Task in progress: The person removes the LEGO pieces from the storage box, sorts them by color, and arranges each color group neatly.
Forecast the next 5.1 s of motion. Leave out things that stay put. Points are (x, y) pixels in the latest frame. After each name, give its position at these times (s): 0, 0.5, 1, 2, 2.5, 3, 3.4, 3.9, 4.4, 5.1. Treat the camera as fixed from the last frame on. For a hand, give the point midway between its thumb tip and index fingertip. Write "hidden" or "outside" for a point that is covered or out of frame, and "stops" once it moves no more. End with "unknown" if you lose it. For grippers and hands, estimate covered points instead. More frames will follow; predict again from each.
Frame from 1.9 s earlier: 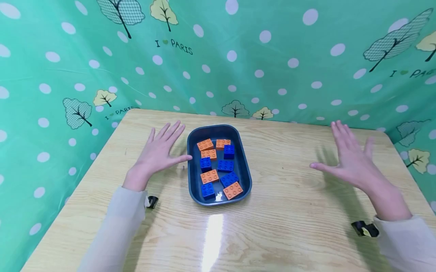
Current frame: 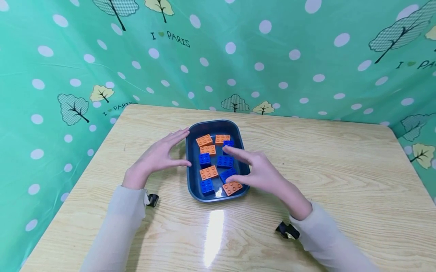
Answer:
blue square brick: (207, 187) (207, 187) (207, 187) (206, 185) (214, 173) (242, 151) (273, 136) (302, 132) (310, 136) (312, 142)
right hand: (222, 166) (208, 180) (206, 184) (204, 185) (214, 172) (243, 149) (279, 134) (308, 129) (317, 133) (317, 138)

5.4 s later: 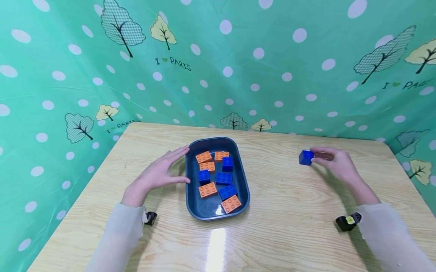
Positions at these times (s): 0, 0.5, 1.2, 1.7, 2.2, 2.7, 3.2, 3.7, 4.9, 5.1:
blue square brick: (204, 177) (204, 177) (204, 177) (204, 177) (204, 177) (201, 179) (199, 180) (207, 170) (312, 138) (321, 142)
right hand: (312, 155) (313, 152) (278, 152) (225, 165) (203, 172) (202, 178) (199, 178) (210, 169) (320, 139) (328, 142)

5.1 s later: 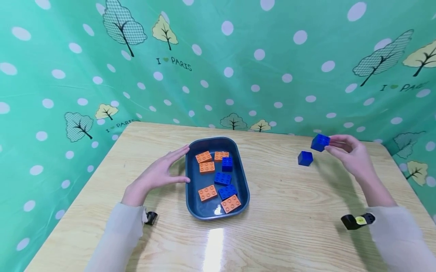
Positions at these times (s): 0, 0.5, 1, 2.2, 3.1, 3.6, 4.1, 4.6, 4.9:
blue square brick: (320, 143) (321, 157) (318, 159) stops
blue square brick: (227, 164) (227, 164) (227, 164) (227, 164) (227, 164) (227, 164) (225, 164) (217, 170) (211, 174)
right hand: (327, 143) (327, 158) (324, 159) (330, 152) (262, 155) (225, 158) (219, 160) (210, 170) (209, 174)

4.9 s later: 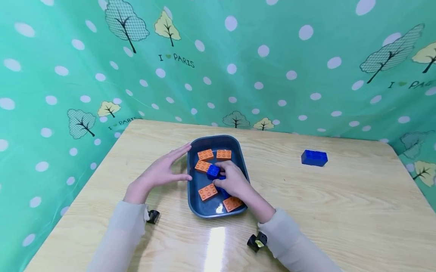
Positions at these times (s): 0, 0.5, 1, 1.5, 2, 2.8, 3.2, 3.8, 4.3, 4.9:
blue square brick: (213, 172) (211, 172) (211, 169) (232, 164) (287, 146) (338, 144) (334, 160) (330, 158) stops
right hand: (210, 172) (208, 173) (208, 170) (232, 163) (293, 144) (343, 142) (339, 156) (333, 157) (331, 158) (337, 150)

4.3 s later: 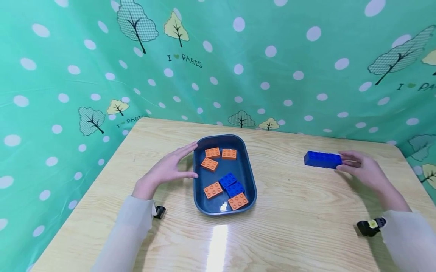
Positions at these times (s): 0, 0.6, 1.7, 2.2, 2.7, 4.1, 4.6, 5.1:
flat blue rectangular brick: (228, 181) (228, 181) (228, 181) (228, 181) (218, 178) (215, 179) (213, 180) (238, 163)
right hand: (337, 159) (343, 152) (239, 161) (217, 167) (219, 165) (211, 178) (210, 178) (239, 164)

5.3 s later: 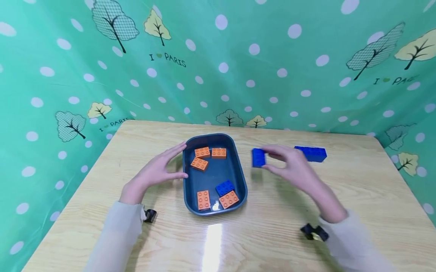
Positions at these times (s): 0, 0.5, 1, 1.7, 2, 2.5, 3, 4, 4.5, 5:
flat blue rectangular brick: (258, 157) (339, 153) (332, 161) (326, 159) stops
flat blue rectangular brick: (225, 188) (225, 188) (225, 188) (225, 188) (225, 188) (225, 188) (225, 188) (225, 188) (216, 181) (216, 176)
right hand: (260, 158) (342, 153) (337, 160) (329, 156) (336, 153) (337, 152) (301, 157) (220, 170) (203, 169) (212, 173)

